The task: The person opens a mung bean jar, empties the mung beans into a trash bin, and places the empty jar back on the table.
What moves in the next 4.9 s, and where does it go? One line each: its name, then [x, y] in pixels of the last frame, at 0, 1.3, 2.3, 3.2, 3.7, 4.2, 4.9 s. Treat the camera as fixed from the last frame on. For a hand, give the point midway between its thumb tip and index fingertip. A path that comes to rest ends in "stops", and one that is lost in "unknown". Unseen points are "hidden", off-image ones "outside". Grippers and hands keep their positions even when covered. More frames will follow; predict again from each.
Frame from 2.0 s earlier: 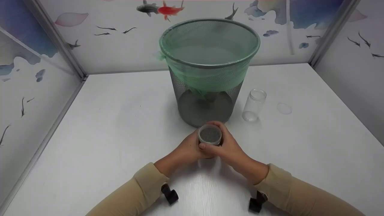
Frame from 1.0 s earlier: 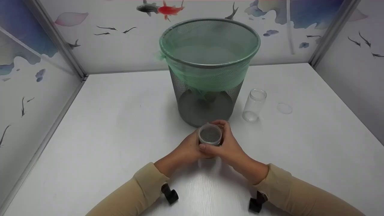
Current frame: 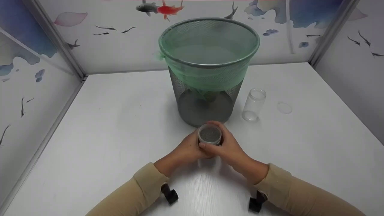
clear mung bean jar: [209, 143] [209, 141] [210, 141] [210, 141] [209, 141] [209, 141] [198, 129]
clear round jar lid: [209, 134] [229, 119] [232, 139] [235, 143] stops
left hand: [218, 139] [216, 140] [217, 140] [216, 140] [216, 141] [216, 139] [207, 128]
right hand: [206, 133] [223, 118] [232, 142] [236, 145] [245, 96] [243, 64] [238, 62]

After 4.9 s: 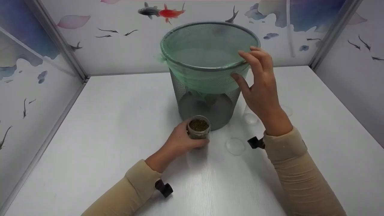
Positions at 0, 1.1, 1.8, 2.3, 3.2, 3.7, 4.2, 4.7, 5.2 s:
clear mung bean jar: [199, 131] [151, 63] [150, 38] [154, 29] [157, 29] [157, 30] [160, 29] stops
left hand: [207, 130] [162, 54] [161, 32] [163, 27] [166, 32] [168, 31] [171, 29] stops

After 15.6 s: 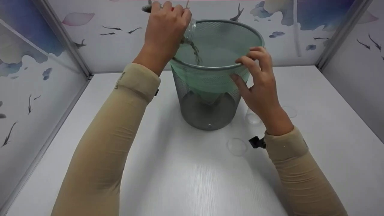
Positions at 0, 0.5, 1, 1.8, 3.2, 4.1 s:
clear mung bean jar: [176, 26] [177, 26] [177, 26] [178, 26] [182, 27] [184, 28]

